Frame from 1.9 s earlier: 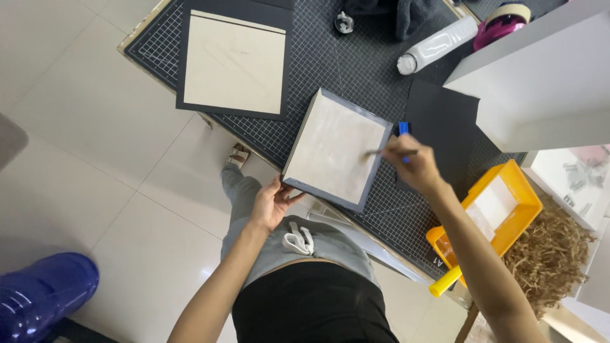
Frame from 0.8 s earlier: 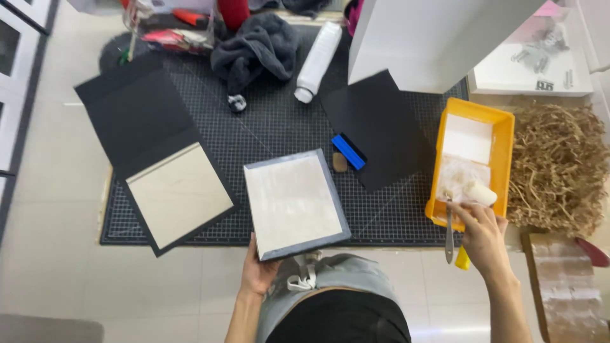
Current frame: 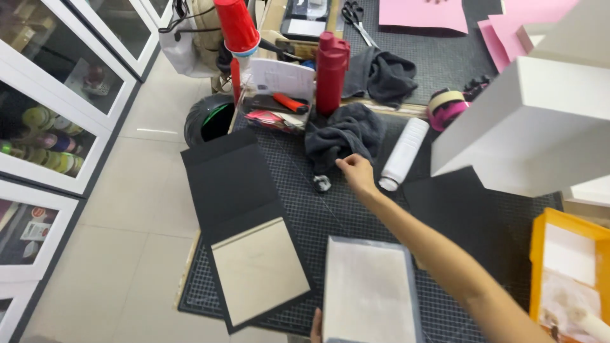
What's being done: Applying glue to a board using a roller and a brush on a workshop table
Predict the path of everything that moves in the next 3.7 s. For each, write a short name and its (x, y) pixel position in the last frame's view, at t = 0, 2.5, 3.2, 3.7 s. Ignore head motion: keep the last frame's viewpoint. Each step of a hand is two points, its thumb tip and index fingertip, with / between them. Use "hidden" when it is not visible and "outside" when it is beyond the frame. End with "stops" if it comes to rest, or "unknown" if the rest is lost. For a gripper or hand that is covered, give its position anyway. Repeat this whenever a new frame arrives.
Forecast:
black box with beige board base: (370, 293) (304, 266) (298, 278) (299, 239)
dark gray cloth: (343, 135) (400, 339) outside outside
left hand: (318, 300)/(326, 287) (221, 297)/(201, 299) outside/(196, 322) (244, 305)/(212, 295)
right hand: (336, 161)/(342, 164) (421, 335)/(400, 303) outside/(333, 331) outside

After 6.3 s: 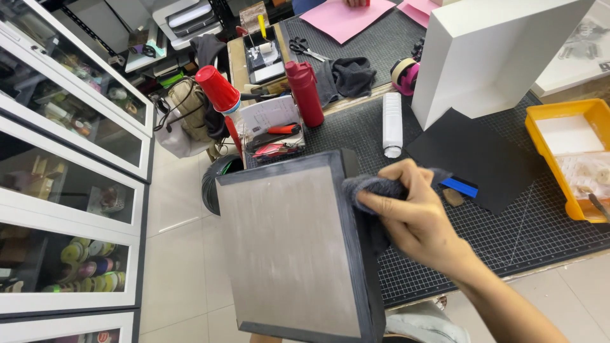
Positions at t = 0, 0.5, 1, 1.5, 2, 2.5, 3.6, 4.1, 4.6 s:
black box with beige board base: hidden hidden (278, 214) (259, 209) (257, 193) (258, 201) (272, 200) (258, 188) (219, 184)
dark gray cloth: (376, 202) (372, 244) (374, 279) (390, 278) (403, 267) (388, 250) (377, 255) (367, 271) (366, 244)
right hand: (377, 202)/(356, 198) (378, 252)/(359, 249) (386, 284)/(365, 285) (419, 248)/(406, 246) (438, 238)/(438, 231) (396, 205)/(397, 197) (383, 237)/(377, 236) (361, 288)/(360, 284) (385, 185)/(388, 179)

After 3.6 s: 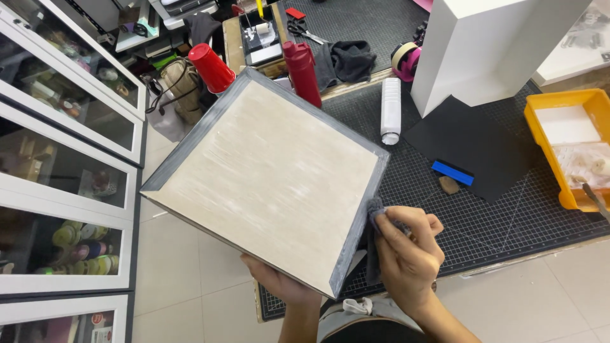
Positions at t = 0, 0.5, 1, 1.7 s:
black box with beige board base: (269, 181) (254, 168) (213, 164) (203, 247)
dark gray cloth: (376, 238) (364, 254) (364, 228) (329, 94)
left hand: (247, 260)/(247, 220) (246, 256)/(239, 213) (238, 237)/(213, 226) (198, 296)/(203, 276)
right hand: (381, 220)/(376, 219) (358, 270)/(358, 267) (385, 168)/(388, 161) (338, 80)/(335, 73)

